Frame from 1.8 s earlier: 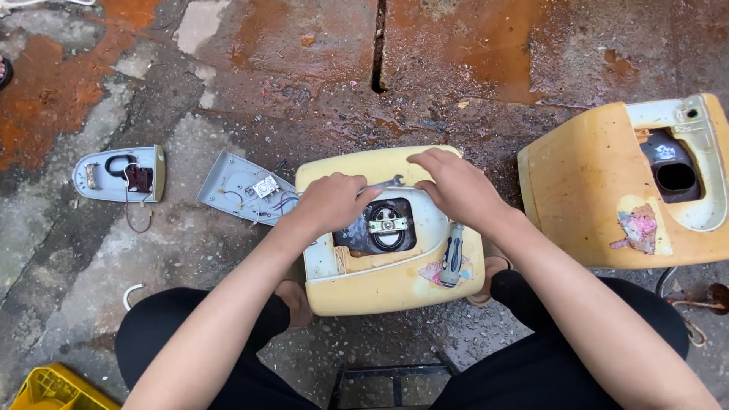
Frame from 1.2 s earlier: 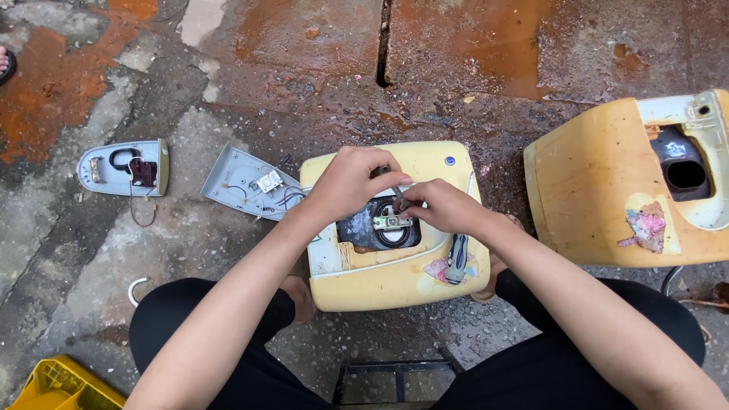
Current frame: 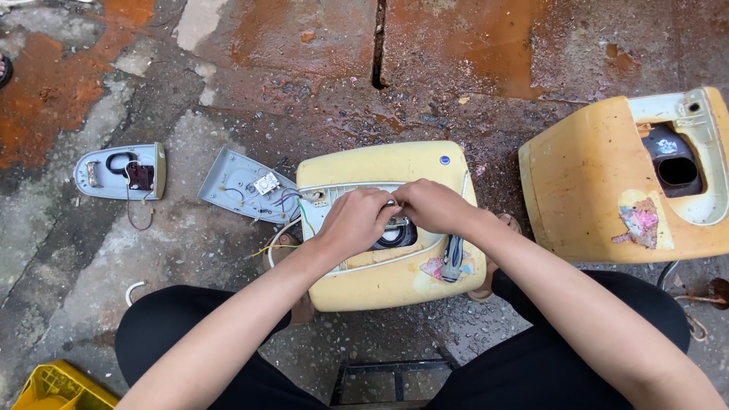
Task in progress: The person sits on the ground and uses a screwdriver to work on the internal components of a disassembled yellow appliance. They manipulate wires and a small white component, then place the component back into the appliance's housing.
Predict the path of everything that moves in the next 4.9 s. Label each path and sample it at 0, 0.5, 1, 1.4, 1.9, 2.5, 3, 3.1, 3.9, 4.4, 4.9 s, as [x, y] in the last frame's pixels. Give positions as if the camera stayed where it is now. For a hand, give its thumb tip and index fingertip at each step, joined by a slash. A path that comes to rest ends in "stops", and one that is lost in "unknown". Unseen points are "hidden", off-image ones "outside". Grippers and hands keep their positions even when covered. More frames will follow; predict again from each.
silver combination wrench: [393, 204] [386, 208] [379, 212] [386, 207] [394, 201] [405, 194] [371, 247] [373, 248] [379, 242] [377, 244] [375, 247]
left hand: [389, 208]/[390, 209] [382, 218]/[382, 220] [389, 208]/[385, 221] [394, 218]/[387, 225] [404, 196]/[380, 212] [396, 202]/[394, 202] [351, 258]/[352, 260] [352, 263]/[353, 266] [366, 258]/[368, 250] [356, 266]/[364, 255] [351, 274]/[361, 253]
right hand: [402, 212]/[396, 213] [395, 219]/[397, 221] [390, 221]/[395, 221] [389, 224]/[401, 220] [388, 216]/[404, 219] [404, 212]/[415, 212] [421, 177]/[417, 164] [426, 167]/[423, 152] [430, 165]/[429, 152] [433, 162]/[429, 154] [432, 167]/[428, 163]

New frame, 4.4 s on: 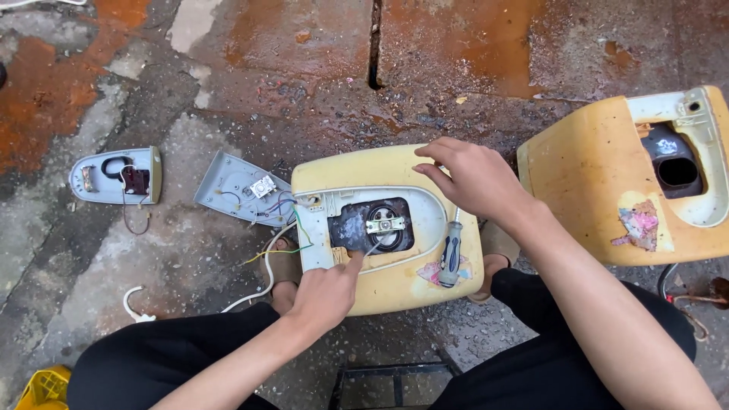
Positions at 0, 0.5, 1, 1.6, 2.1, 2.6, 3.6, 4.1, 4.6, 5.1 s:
silver combination wrench: [371, 249] [369, 252] [374, 241] [373, 184] [397, 188] [390, 189] [382, 172] [393, 205] [395, 205] [390, 215]
left hand: [350, 273]/[358, 260] [344, 280]/[355, 258] [347, 270]/[360, 253] [369, 200]/[364, 213] [379, 211]/[373, 214] [376, 212]/[370, 217] [378, 178]/[363, 203] [380, 209]/[364, 227] [370, 242]/[364, 225] [368, 242]/[364, 228]
right hand: [426, 167]/[423, 158] [425, 172]/[422, 167] [423, 179]/[421, 171] [413, 214]/[406, 211] [393, 218]/[391, 218] [387, 216]/[389, 217] [423, 205]/[417, 187] [393, 209]/[386, 209] [393, 219]/[387, 219] [388, 225]/[380, 225]

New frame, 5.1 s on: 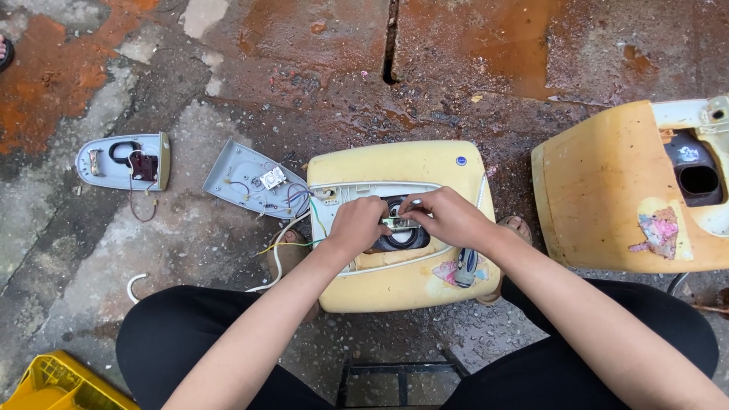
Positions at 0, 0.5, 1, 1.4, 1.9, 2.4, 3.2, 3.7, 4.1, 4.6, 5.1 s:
silver combination wrench: [415, 205] [406, 215] [403, 215] [404, 217] [407, 217] [407, 216] [404, 216] [420, 212] [434, 209] [454, 205] [425, 209]
left hand: [387, 233]/[383, 219] [387, 231]/[383, 219] [386, 231]/[383, 219] [386, 232]/[384, 220] [387, 230]/[385, 220] [388, 232]/[385, 220] [387, 231]/[385, 219] [385, 229]/[384, 219] [389, 229]/[386, 218] [397, 232]/[392, 214] [398, 231]/[399, 210]
right hand: [412, 215]/[404, 215] [414, 217]/[411, 218] [407, 220]/[404, 214] [424, 218]/[425, 219] [420, 211]/[431, 219] [421, 214]/[430, 216] [423, 215]/[427, 218] [411, 212]/[419, 217] [411, 211]/[418, 213] [468, 211]/[468, 215] [446, 215]/[444, 218]

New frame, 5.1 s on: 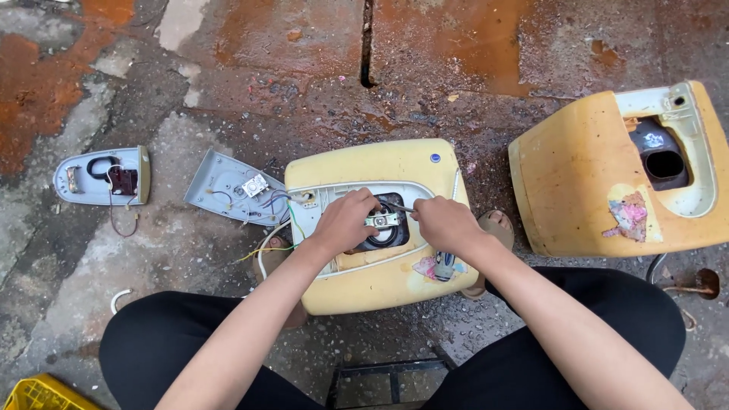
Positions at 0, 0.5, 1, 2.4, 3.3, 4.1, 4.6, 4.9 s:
silver combination wrench: [402, 208] [405, 210] [401, 209] [392, 207] [387, 201] hidden hidden hidden
left hand: [376, 232]/[376, 211] [376, 233]/[376, 210] [377, 212]/[380, 203] [377, 208]/[384, 202] [381, 221]/[380, 218] [385, 220]/[383, 221] [378, 217]/[368, 224] [380, 217]/[371, 229]
right hand: [421, 213]/[421, 217] [425, 214]/[427, 221] [419, 213]/[423, 219] [406, 217]/[413, 217] [402, 206]/[410, 212] [392, 215]/[397, 212] [387, 210]/[388, 211] [388, 209]/[388, 209]

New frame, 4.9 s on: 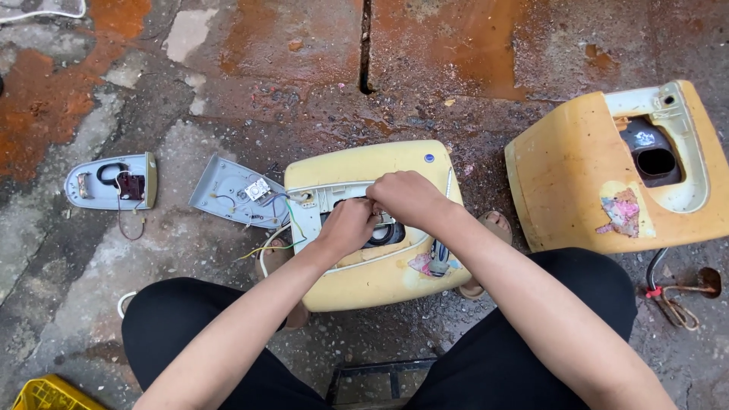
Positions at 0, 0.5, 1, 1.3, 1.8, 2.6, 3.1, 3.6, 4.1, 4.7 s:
left hand: [374, 214]/[365, 226] [378, 216]/[373, 222] [383, 217]/[371, 217] [377, 219]/[367, 220] [376, 215]/[365, 221] [378, 213]/[374, 218] [378, 216]/[372, 219] [381, 207]/[378, 216] [381, 218]/[371, 219] [372, 211]/[367, 209]
right hand: [380, 205]/[381, 205] [383, 205]/[392, 202] [388, 209]/[397, 212] [386, 206]/[393, 208] [380, 207]/[384, 207] [391, 206]/[399, 206] [394, 208]/[404, 213] [401, 205]/[413, 213] [398, 211]/[409, 220] [385, 194]/[385, 194]

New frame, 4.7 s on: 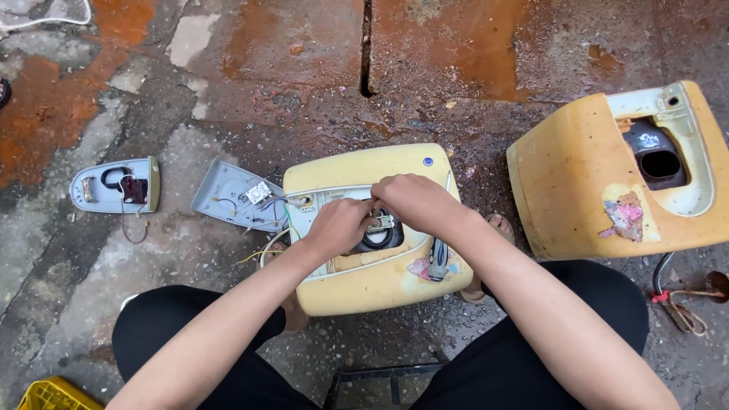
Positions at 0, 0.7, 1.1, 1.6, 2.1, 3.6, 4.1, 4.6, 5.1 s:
silver combination wrench: hidden hidden hidden hidden hidden [392, 210] [404, 233] [416, 237] [402, 202]
left hand: [372, 219]/[367, 216] [373, 218]/[364, 224] [376, 218]/[366, 225] [376, 226]/[373, 220] [372, 227]/[372, 221] [368, 227]/[372, 207] [348, 182]/[351, 169] [350, 180]/[355, 169] [371, 222]/[372, 202]
right hand: [383, 203]/[384, 202] [387, 201]/[380, 206] [387, 200]/[379, 206] [389, 197]/[390, 202] [391, 204]/[400, 209] [410, 201]/[410, 207] [423, 236]/[423, 235] [439, 240]/[435, 240] [420, 207]/[424, 211]

